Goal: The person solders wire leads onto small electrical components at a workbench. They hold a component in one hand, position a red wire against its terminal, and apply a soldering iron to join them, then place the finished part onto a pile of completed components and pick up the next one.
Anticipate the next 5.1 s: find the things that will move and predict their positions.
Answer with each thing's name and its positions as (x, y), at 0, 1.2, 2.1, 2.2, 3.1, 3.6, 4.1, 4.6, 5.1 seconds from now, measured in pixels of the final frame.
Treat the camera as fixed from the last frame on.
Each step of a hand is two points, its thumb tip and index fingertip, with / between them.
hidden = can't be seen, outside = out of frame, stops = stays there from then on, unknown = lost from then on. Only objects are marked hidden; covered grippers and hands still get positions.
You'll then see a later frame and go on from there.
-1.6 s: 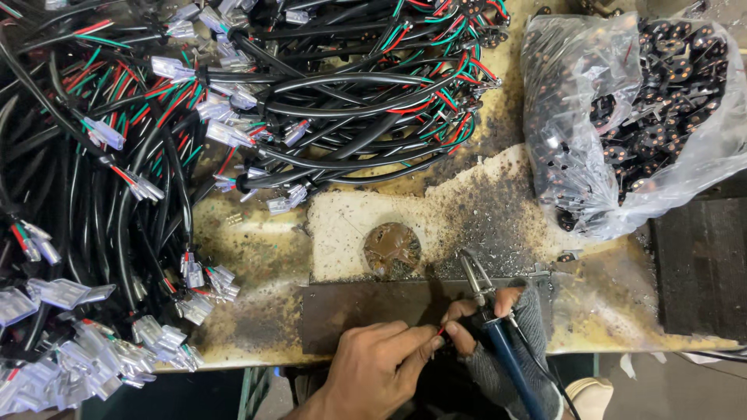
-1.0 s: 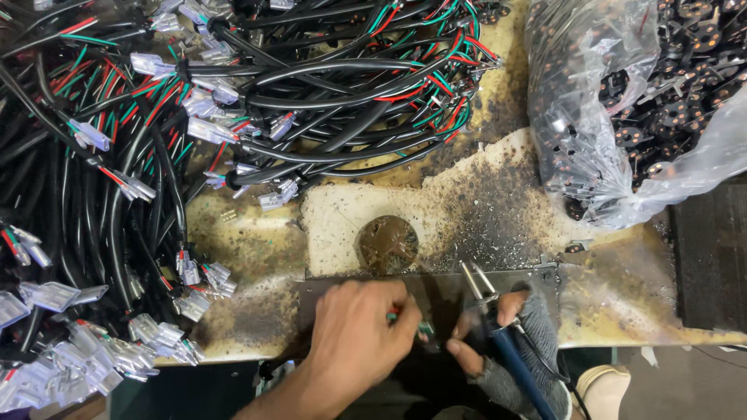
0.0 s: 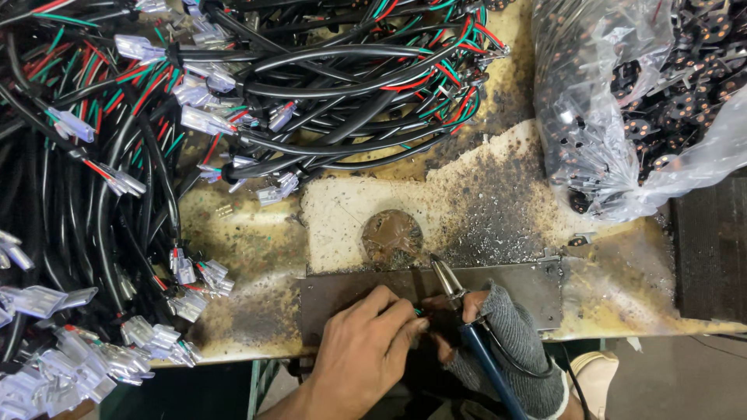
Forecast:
blue-handled soldering iron: (473, 336) (517, 387) (510, 395) (512, 393) (524, 395) (620, 252) (700, 175) (657, 155) (658, 121)
black cable with colored leads: (411, 315) (418, 329) (419, 325) (421, 323) (421, 326) (426, 317) stops
right hand: (479, 303)/(468, 314) (497, 364)/(505, 355) (474, 369)/(481, 379) (488, 363)/(491, 359) (479, 358)/(490, 360) (637, 221)/(631, 215) (706, 144)/(741, 127) (724, 102)/(686, 105) (655, 91)/(680, 77)

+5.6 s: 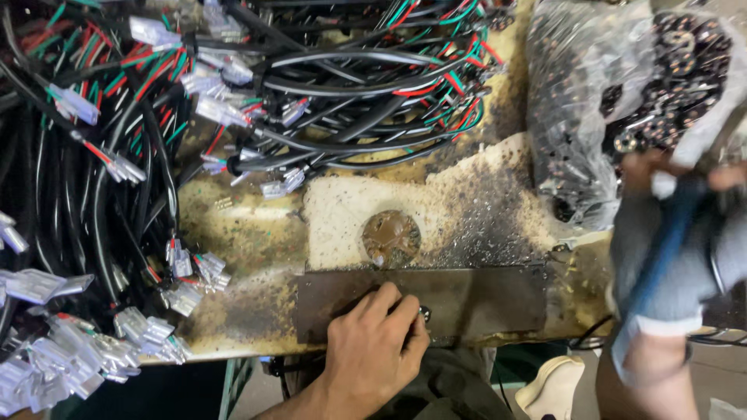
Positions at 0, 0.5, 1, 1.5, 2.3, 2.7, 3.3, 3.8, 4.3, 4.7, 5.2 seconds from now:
blue-handled soldering iron: (679, 216) (505, 315) (505, 338) (529, 313) (493, 331) (503, 376) (519, 367) (523, 364) (530, 368) (530, 345) (484, 330)
small black terminal disc: hidden (490, 294) hidden hidden (477, 300) (465, 297) stops
right hand: (670, 173)/(691, 182) (489, 289)/(506, 281) (510, 312)/(497, 293) (475, 291)/(520, 269) (449, 306)/(494, 295) (489, 346)/(500, 335) (492, 337)/(496, 329) (496, 330)/(497, 322) (496, 329)/(498, 322) (501, 329)/(523, 306) (479, 303)/(492, 299)

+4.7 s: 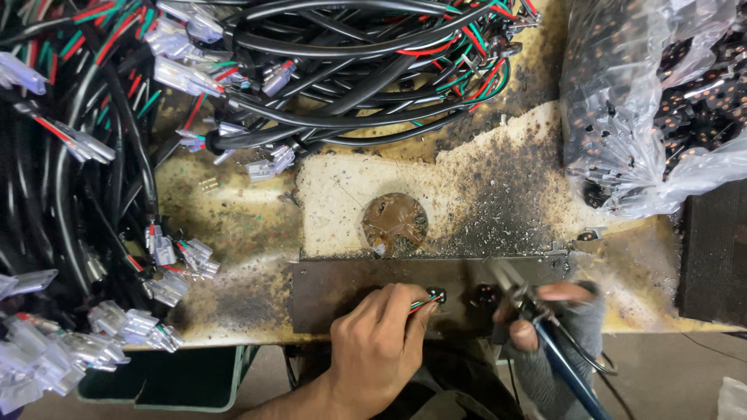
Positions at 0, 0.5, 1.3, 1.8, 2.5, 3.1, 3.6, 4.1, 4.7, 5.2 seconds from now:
blue-handled soldering iron: (546, 336) (496, 316) (495, 299) (487, 307) (520, 317) (503, 308) (501, 311) (499, 314) (478, 317) (464, 329)
black cable with colored leads: (413, 308) (407, 309) (304, 6) stops
black cable with colored leads: (144, 157) (144, 157) (96, 164) (76, 167) (446, 321) (425, 310) (424, 308) (411, 313) (378, 298) (388, 314)
small black terminal disc: (435, 296) (432, 292) (472, 59) stops
small black terminal disc: (486, 294) (486, 294) (486, 294) (486, 294) (486, 294) (486, 294) (486, 294) (486, 294) (434, 294) (440, 302)
left hand: (429, 306)/(419, 300) (423, 304)/(411, 290) (299, 157)/(280, 59) (82, 201)/(65, 220) (431, 358)/(409, 356) (429, 315)/(429, 306) (434, 308)/(426, 297) (423, 307)/(419, 299) (404, 279)/(396, 271) (414, 304)/(405, 298)
right hand: (515, 318)/(540, 293) (492, 289)/(506, 282) (443, 289)/(490, 273) (451, 288)/(491, 273) (476, 306)/(531, 287) (460, 299)/(504, 278) (463, 316)/(504, 283) (450, 310)/(497, 292) (486, 290)/(477, 291) (489, 293)/(461, 303)

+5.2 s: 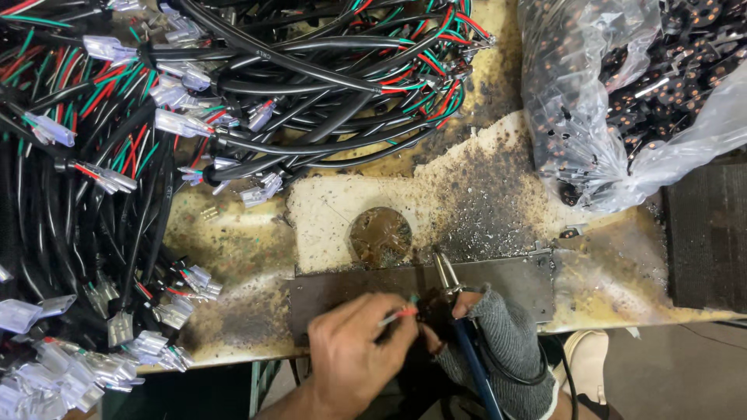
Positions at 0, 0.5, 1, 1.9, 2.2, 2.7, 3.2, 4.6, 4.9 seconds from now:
blue-handled soldering iron: (465, 336) (506, 380) (515, 373) (516, 384) (523, 379) (515, 370) (469, 331) (488, 333) (488, 336)
black cable with colored leads: (385, 324) (402, 330) (414, 330) (418, 325) (416, 327) (414, 326) (412, 324) (374, 298) (376, 284)
small black terminal disc: (430, 308) (427, 311) (427, 311) (427, 311) (427, 311) (427, 311) (422, 306) (412, 281) (411, 273)
left hand: (409, 312)/(399, 307) (423, 323)/(414, 314) (431, 335)/(415, 317) (433, 330)/(414, 317) (432, 329)/(413, 315) (431, 329)/(412, 317) (428, 327)/(412, 292) (388, 282)/(376, 292) (389, 267)/(377, 276)
right hand: (485, 298)/(460, 310) (485, 353)/(493, 343) (484, 346)/(495, 336) (486, 360)/(496, 352) (494, 351)/(502, 341) (480, 352)/(510, 327) (473, 312)/(433, 324) (441, 308)/(479, 301) (440, 322)/(478, 310)

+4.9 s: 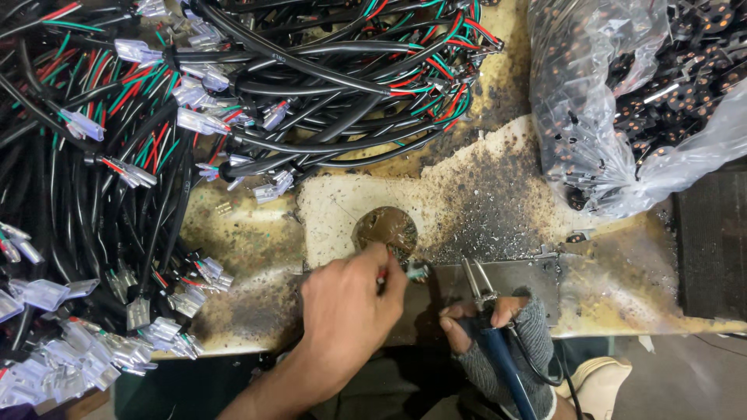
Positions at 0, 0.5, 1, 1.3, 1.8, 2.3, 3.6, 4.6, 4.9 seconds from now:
blue-handled soldering iron: (494, 341) (478, 334) (476, 332) (483, 332) (475, 337) (503, 390) (526, 382) (499, 375) (490, 368)
black cable with colored leads: (383, 283) (409, 327) (401, 324) (404, 317) (405, 317) (404, 317) (408, 316) (412, 314) (406, 310)
small black terminal disc: (418, 273) (437, 312) (430, 310) (430, 312) (433, 311) (434, 306) (434, 306) (434, 306) (436, 299)
left hand: (396, 267)/(384, 275) (422, 327)/(425, 322) (418, 328)/(412, 318) (414, 316)/(407, 307) (423, 316)/(406, 311) (429, 313)/(411, 311) (432, 315)/(414, 311) (434, 312)/(416, 310) (432, 314)/(419, 303)
right hand: (446, 325)/(485, 313) (466, 321)/(469, 309) (433, 331)/(461, 306) (450, 320)/(470, 299) (482, 301)/(475, 307) (484, 354)/(493, 345) (501, 338)/(503, 332) (459, 375)/(461, 357) (453, 359)/(479, 352)

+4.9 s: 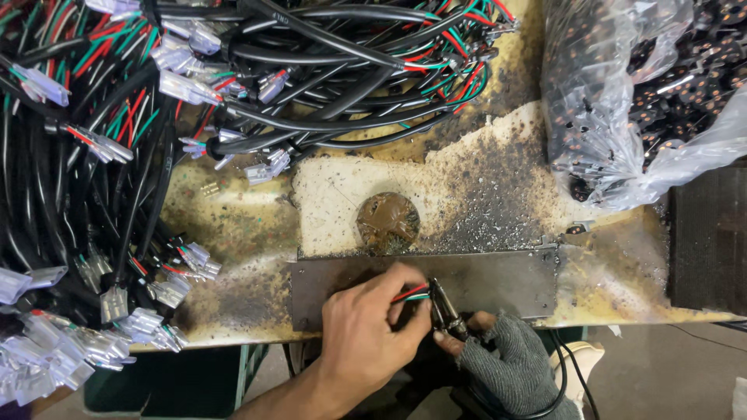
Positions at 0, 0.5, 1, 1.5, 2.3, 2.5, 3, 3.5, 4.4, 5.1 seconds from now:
blue-handled soldering iron: (479, 356) (490, 356) (465, 319) (467, 320) (492, 381) (502, 380) (519, 370) (509, 380) (504, 372) (493, 369)
black cable with colored leads: (402, 299) (396, 307) (397, 331) (410, 301) (419, 308) (418, 305) (417, 306) (421, 306) (421, 301) (421, 299)
left hand: (428, 304)/(414, 292) (410, 301)/(407, 303) (425, 329)/(423, 326) (423, 304)/(414, 301) (433, 306)/(419, 310) (432, 308)/(416, 307) (435, 306)/(415, 305) (433, 310)/(419, 305) (430, 306)/(417, 301) (429, 301)/(417, 295)
right hand: (442, 347)/(467, 340) (467, 336)/(471, 316) (477, 288)/(462, 297) (473, 284)/(460, 294) (474, 359)/(488, 347) (469, 336)/(485, 330) (494, 342)/(498, 337) (487, 353)/(495, 344) (473, 357)/(484, 339) (467, 331)/(468, 350)

